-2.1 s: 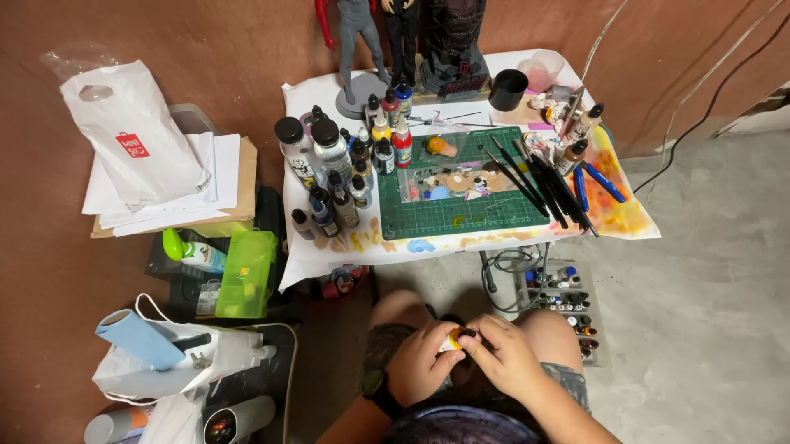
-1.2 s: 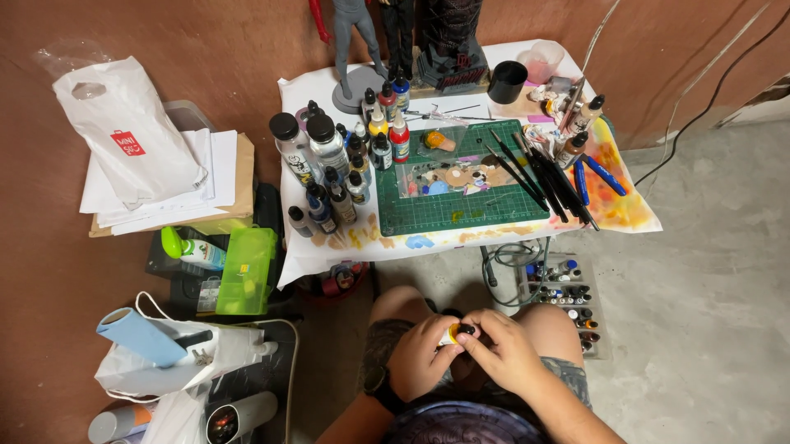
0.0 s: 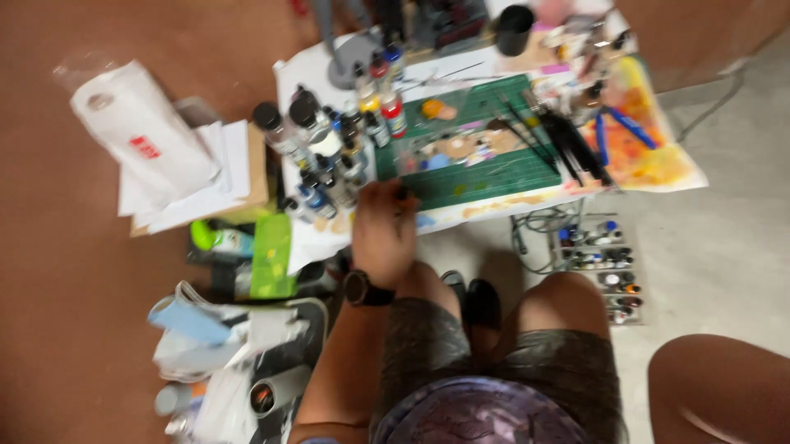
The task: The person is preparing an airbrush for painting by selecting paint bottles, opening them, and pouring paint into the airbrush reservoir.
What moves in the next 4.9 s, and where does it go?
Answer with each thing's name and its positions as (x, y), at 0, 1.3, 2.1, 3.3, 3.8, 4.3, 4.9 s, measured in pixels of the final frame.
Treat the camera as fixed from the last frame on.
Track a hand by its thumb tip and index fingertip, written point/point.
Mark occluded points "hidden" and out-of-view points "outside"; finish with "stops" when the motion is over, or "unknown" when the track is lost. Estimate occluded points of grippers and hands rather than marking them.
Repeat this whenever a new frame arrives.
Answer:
orange paint bottle with black cap: (402, 197) (370, 170) stops
airbrush with metal cup and red handle: hidden (594, 51) outside outside outside outside outside
crumpled paint-stained tissue: (580, 39) (580, 39) outside (574, 66) stops
left hand: (414, 200)/(398, 182) (431, 311)/(435, 290) (435, 332)/(440, 313) outside (470, 318)/(476, 311) (444, 326)/(453, 319) (441, 311)/(446, 301)
right hand: (742, 317)/(743, 322) (619, 64)/(602, 55) (676, 10)/(665, 17) outside outside outside outside

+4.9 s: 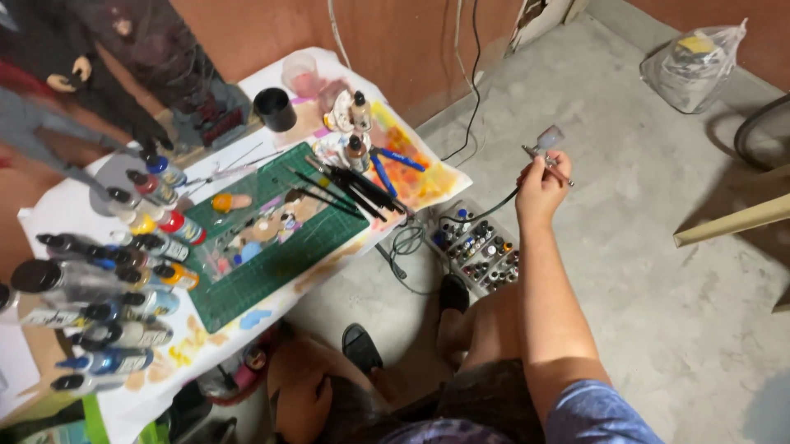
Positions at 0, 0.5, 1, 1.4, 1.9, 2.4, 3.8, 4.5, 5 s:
airbrush with metal cup and red handle: (547, 162) (525, 159) (488, 179) (504, 211) (510, 224) (509, 206) (498, 209) (496, 212) (492, 227)
brown paint bottle with black cap: (355, 153) (355, 153) (355, 153) (355, 153) (355, 153) (355, 153) (298, 119) hidden hidden
left hand: (326, 379)/(329, 364) (399, 367)/(396, 370) (412, 334)/(402, 334) (392, 357)/(383, 346) (385, 365)/(375, 361) (367, 343)/(362, 348) (296, 106)/(291, 98) (364, 126)/(346, 96) (363, 133)/(341, 104)
right hand: (541, 159)/(548, 155) (518, 162)/(526, 156) (482, 177)/(490, 170) (497, 210)/(502, 201) (503, 223)/(513, 215) (500, 204)/(509, 195) (493, 208)/(499, 198) (491, 209)/(499, 209) (482, 215)/(492, 219)

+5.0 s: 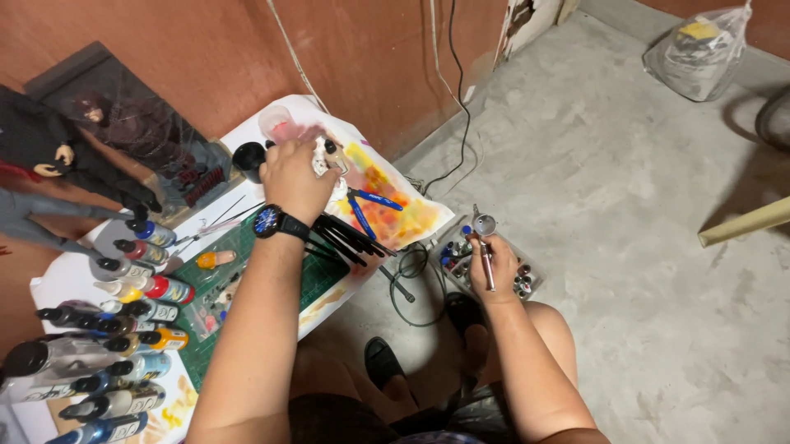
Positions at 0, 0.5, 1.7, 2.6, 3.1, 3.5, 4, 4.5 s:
airbrush with metal cup and red handle: (485, 250) (486, 236) (403, 370) (378, 378) (393, 388) (378, 392) (376, 388) (368, 374)
beige paint bottle with black cap: (331, 154) (336, 152) outside (346, 398) (355, 406) (351, 414) (357, 405) (344, 407)
left hand: (339, 172)/(316, 146) (348, 158)/(329, 145) outside (344, 404)/(345, 375) (362, 412)/(362, 390) (355, 393)/(359, 403) (372, 404)/(372, 395) (369, 429)/(337, 393)
right hand: (473, 239)/(484, 242) (476, 231)/(467, 228) (388, 382)/(378, 374) (359, 390)/(363, 382) (372, 401)/(378, 392) (361, 412)/(370, 393) (361, 413)/(360, 399) (348, 382)/(367, 387)

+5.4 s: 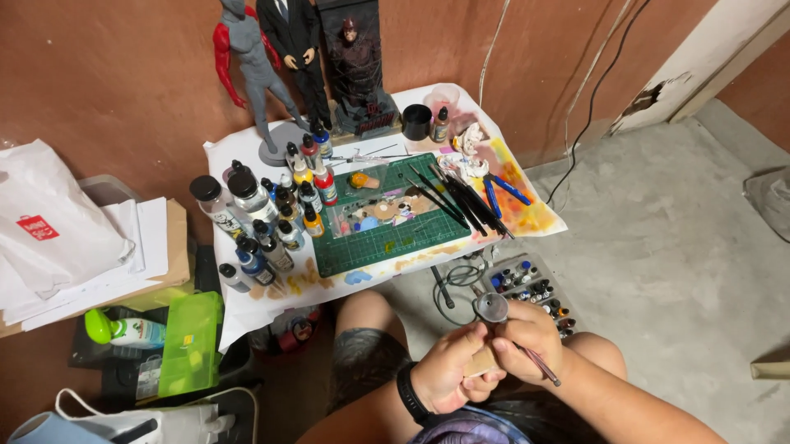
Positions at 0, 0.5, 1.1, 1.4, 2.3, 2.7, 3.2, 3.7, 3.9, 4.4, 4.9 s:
airbrush with metal cup and red handle: (512, 339) (529, 299) (507, 286) (516, 282) (498, 292) (508, 320) (535, 316) (527, 297) (522, 308) (553, 331) (548, 321)
beige paint bottle with black cap: (481, 360) (474, 311) (453, 300) (455, 300) (467, 302) (475, 322) (495, 335) (481, 300) (484, 296) (489, 313) (487, 307)
left hand: (483, 322)/(495, 348) (475, 320)/(480, 298) (468, 310)/(458, 280) (469, 308)/(460, 279) (485, 319)/(465, 286) (471, 299)/(469, 307) (494, 303)/(503, 320) (505, 311)/(498, 294) (506, 309)/(498, 292) (516, 330)/(507, 308) (497, 318)/(498, 295)
right hand: (499, 341)/(506, 346) (517, 301)/(510, 305) (507, 286)/(487, 276) (511, 279)/(497, 257) (476, 276)/(497, 304) (489, 298)/(502, 326) (522, 338)/(511, 316) (588, 314)/(538, 292) (511, 315)/(523, 287) (533, 333)/(522, 323) (532, 316)/(523, 307)

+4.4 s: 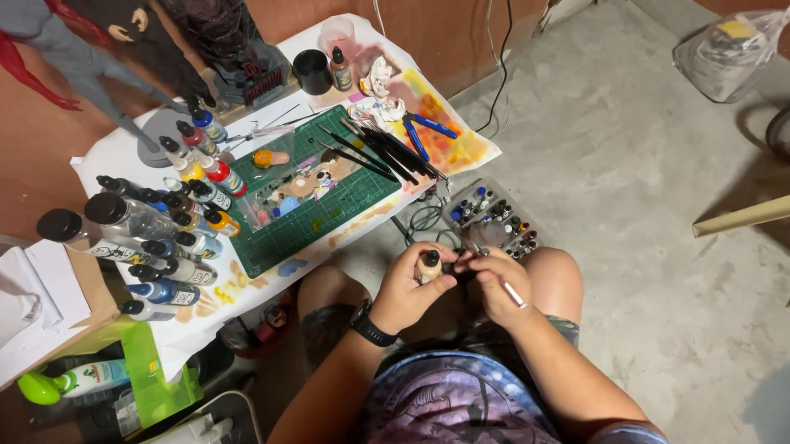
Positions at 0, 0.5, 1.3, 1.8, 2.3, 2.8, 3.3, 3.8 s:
airbrush with metal cup and red handle: (496, 265) (490, 257) (449, 247) (441, 248) (460, 273) (476, 271) (467, 270) (466, 274)
beige paint bottle with black cap: (428, 265) (425, 259) (418, 269) (415, 267) (409, 297) (420, 258) (444, 233) hidden
left hand: (459, 275)/(446, 256) (438, 268)/(434, 244) (431, 280)/(415, 250) (426, 277)/(415, 248) (410, 284)/(422, 291) (420, 268)/(428, 232) (429, 237)/(449, 229) (448, 236)/(443, 245)
right hand: (477, 272)/(465, 264) (472, 255)/(463, 248) (435, 267)/(432, 252) (427, 263)/(424, 251) (444, 288)/(434, 278) (453, 276)/(448, 259) (450, 279)/(447, 262) (447, 280)/(445, 265)

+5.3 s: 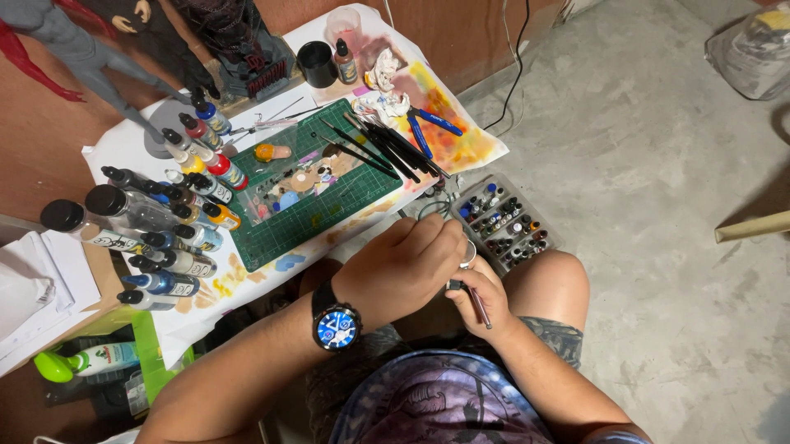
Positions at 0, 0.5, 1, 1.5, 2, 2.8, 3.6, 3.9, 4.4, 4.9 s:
airbrush with metal cup and red handle: (470, 284) (471, 282) (464, 263) (454, 268) (446, 253) (442, 246) (461, 236) (452, 258) (454, 255) (452, 263)
beige paint bottle with black cap: hidden (417, 259) (425, 279) (429, 289) (412, 278) (405, 272) (382, 221) (323, 86) (328, 73) (318, 78)
left hand: (457, 256)/(448, 250) (420, 268)/(417, 238) (431, 286)/(433, 258) (429, 285)/(440, 279) (422, 282)/(419, 258) (412, 277)/(405, 253) (395, 225)/(390, 200) (338, 97)/(314, 73) (339, 86)/(318, 69) (197, 168)/(200, 161)
right hand: (448, 289)/(449, 273) (449, 294)/(448, 273) (453, 281)/(444, 267) (446, 289)/(438, 275) (434, 273)/(433, 261) (430, 267)/(427, 255) (447, 245)/(441, 238) (443, 264)/(437, 260) (441, 260)/(436, 254) (441, 267)/(434, 264)

